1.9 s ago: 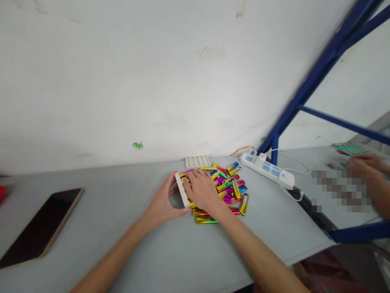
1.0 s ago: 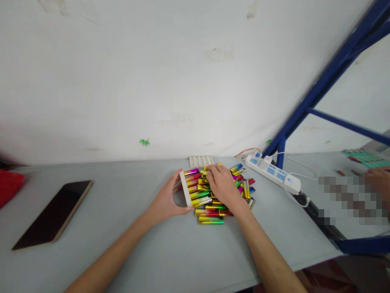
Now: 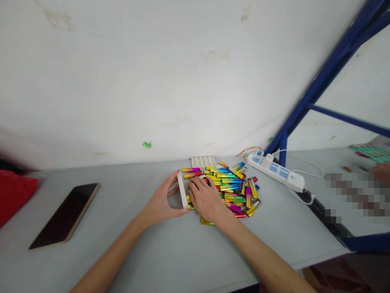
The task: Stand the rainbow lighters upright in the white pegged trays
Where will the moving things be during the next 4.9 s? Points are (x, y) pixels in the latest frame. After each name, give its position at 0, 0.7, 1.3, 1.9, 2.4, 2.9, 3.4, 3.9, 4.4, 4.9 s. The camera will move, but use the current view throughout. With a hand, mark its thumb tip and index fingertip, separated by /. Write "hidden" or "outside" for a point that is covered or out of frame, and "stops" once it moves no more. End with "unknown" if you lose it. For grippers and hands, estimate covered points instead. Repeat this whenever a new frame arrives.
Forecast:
white pegged tray: (183, 190) (172, 190) (161, 172) (180, 162) (191, 161) (184, 163) stops
white pegged tray: (204, 161) (204, 161) (204, 161) (204, 161) (204, 161) (207, 159) (186, 159) (166, 198) (176, 196) (182, 196)
silver and gold lighter: hidden hidden hidden hidden hidden hidden hidden (234, 165) (220, 169) (202, 176)
left hand: (188, 208)/(181, 171) (174, 207)/(173, 174) (160, 184)/(156, 172) (172, 167)/(174, 163) (186, 164)/(186, 157) (204, 164)/(201, 167) (179, 164)/(177, 167) (156, 209)/(156, 207) (166, 206)/(168, 191) (175, 206)/(174, 188)
right hand: (189, 191)/(186, 189) (183, 207)/(186, 200) (191, 187)/(189, 184) (191, 187)/(191, 181) (190, 187)/(191, 181) (190, 185)/(192, 180) (220, 165)/(218, 165) (231, 166)/(229, 163) unknown

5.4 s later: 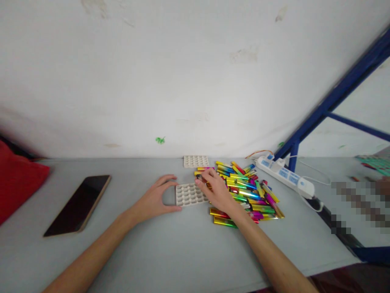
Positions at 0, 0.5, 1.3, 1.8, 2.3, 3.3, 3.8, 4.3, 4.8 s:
silver and gold lighter: (200, 181) (180, 182) (178, 179) stops
blue and gold lighter: hidden hidden (224, 170) (211, 164) (198, 183) (181, 190) (180, 186) (178, 183) (178, 183)
right hand: (196, 178)/(199, 186) (176, 185)/(182, 185) (226, 170)/(225, 169) (211, 160)/(213, 159) (189, 179)/(196, 191) (181, 189)/(186, 195) (179, 188)/(182, 185) (208, 170)/(205, 170) (207, 164)/(207, 165)

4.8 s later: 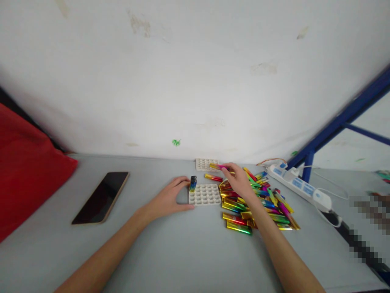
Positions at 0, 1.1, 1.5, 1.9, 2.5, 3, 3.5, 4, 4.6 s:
magenta and gold lighter: (219, 167) (215, 187) (205, 185) (200, 189) (193, 188) stops
red and gold lighter: (213, 177) (213, 177) (213, 177) (213, 177) (213, 177) (212, 178) (218, 170) (220, 178) (221, 184)
left hand: (193, 208)/(193, 185) (192, 207)/(192, 185) (192, 208)/(192, 185) (194, 208)/(194, 185) (193, 207)/(193, 186) (193, 207)/(192, 186) (195, 200)/(191, 179) (195, 191)/(190, 181) (191, 206)/(191, 184)
right hand: (220, 168)/(219, 168) (205, 184)/(210, 197) (199, 186)/(199, 192) (195, 190)/(195, 192) (190, 194)/(195, 190) (214, 178)/(213, 179) (218, 171)/(217, 170) (219, 171)/(215, 176) (210, 176)/(216, 194)

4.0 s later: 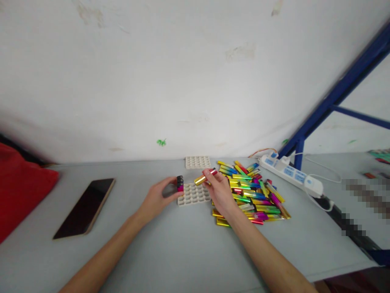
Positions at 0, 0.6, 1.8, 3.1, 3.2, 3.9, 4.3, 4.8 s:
red and gold lighter: (205, 177) (207, 182) (182, 193) (176, 194) stops
silver and gold lighter: hidden hidden hidden hidden (216, 184) (214, 177) (210, 165) (204, 175)
left hand: (184, 191)/(180, 181) (183, 206)/(181, 184) stops
right hand: (205, 169)/(204, 174) (197, 175)/(205, 192) (182, 196)/(184, 196) (218, 182)/(217, 179) (220, 180)/(217, 179) (218, 180)/(215, 178) (211, 162)/(213, 163) (200, 172)/(203, 181)

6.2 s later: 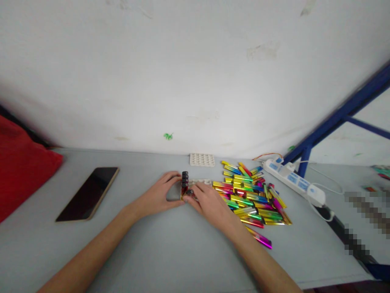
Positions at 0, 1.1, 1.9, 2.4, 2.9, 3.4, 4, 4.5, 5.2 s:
white pegged tray: (197, 190) (196, 189) (192, 194) (191, 195) stops
silver and gold lighter: (188, 194) (177, 195) stops
blue and gold lighter: hidden (250, 180) (215, 172) (212, 180) (197, 179) (190, 181) stops
magenta and gold lighter: (260, 238) (260, 238) (260, 238) (260, 238) (260, 238) (260, 238) (259, 237) (243, 181) (204, 182)
left hand: (184, 201)/(185, 181) (182, 198)/(183, 181) (179, 201)/(183, 181) (184, 205)/(182, 181) (184, 210)/(184, 184) (184, 208)/(185, 183) stops
right hand: (183, 198)/(186, 195) (248, 183)/(247, 182) (210, 164)/(207, 172) (199, 174)/(208, 187) (191, 176)/(195, 186) (185, 184)/(189, 184) (264, 243)/(260, 237) (244, 172)/(240, 177) (202, 167)/(200, 185)

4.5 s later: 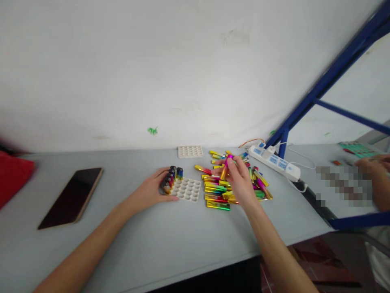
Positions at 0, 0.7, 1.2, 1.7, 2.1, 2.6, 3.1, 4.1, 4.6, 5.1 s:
magenta and gold lighter: (227, 166) (192, 172) (188, 169) (182, 174) (176, 175) stops
green and gold lighter: hidden hidden hidden hidden hidden hidden (228, 163) (195, 172) (194, 172) (186, 177)
right hand: (226, 158)/(225, 164) (189, 158)/(189, 176) (183, 166)/(182, 170) (177, 175)/(179, 177) (173, 178)/(175, 178) (202, 169)/(203, 171) (228, 163)/(225, 162) (190, 160)/(196, 179) (193, 160)/(191, 180) (181, 172)/(183, 176)

